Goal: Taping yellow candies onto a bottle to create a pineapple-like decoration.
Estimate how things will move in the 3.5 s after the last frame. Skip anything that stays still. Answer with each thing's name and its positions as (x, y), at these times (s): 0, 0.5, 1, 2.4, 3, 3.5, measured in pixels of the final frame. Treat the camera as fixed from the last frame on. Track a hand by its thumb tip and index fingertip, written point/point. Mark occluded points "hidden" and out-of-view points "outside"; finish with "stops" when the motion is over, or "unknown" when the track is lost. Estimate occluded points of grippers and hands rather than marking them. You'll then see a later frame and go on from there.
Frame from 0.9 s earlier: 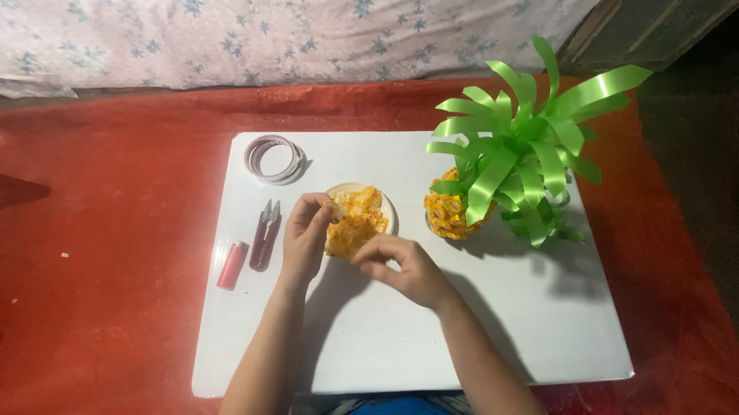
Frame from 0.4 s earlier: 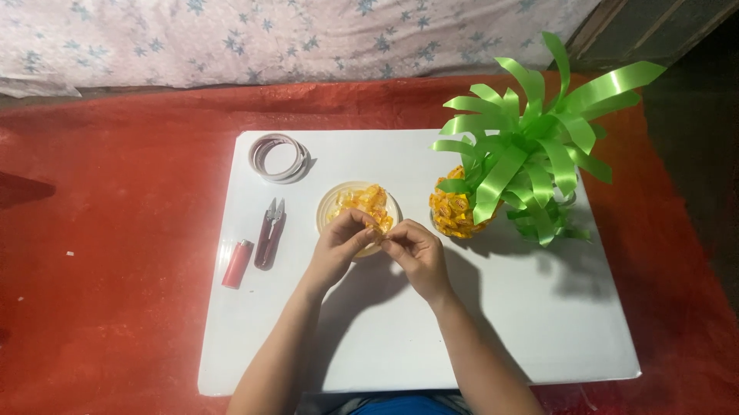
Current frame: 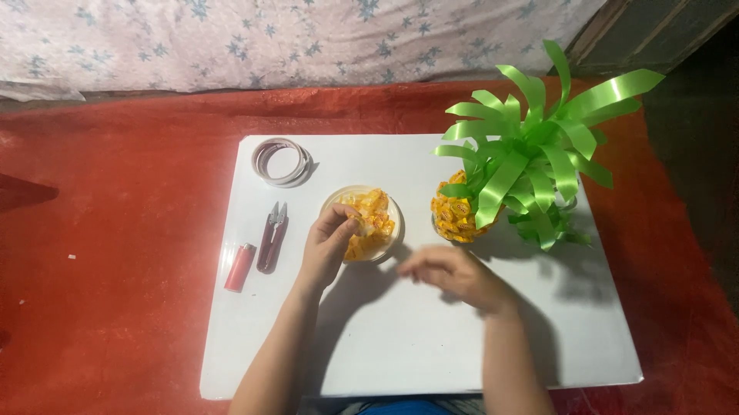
candy pineapple bottle with green ribbon leaves: (483, 187) (481, 188) (482, 161) (486, 165) (443, 202) (442, 201)
yellow wrapped candy: (359, 226) (360, 227) (371, 238) (389, 281) (397, 266) (416, 245)
left hand: (355, 222)/(358, 220) (354, 223)/(357, 219) (363, 231)/(364, 226) (390, 282)/(392, 279) (393, 263)/(401, 255) (414, 251)/(415, 236)
right hand: (417, 269)/(403, 276) (449, 227)/(497, 209) (473, 166)/(497, 145) (508, 158)/(493, 147) (465, 191)/(444, 183) (465, 185)/(443, 179)

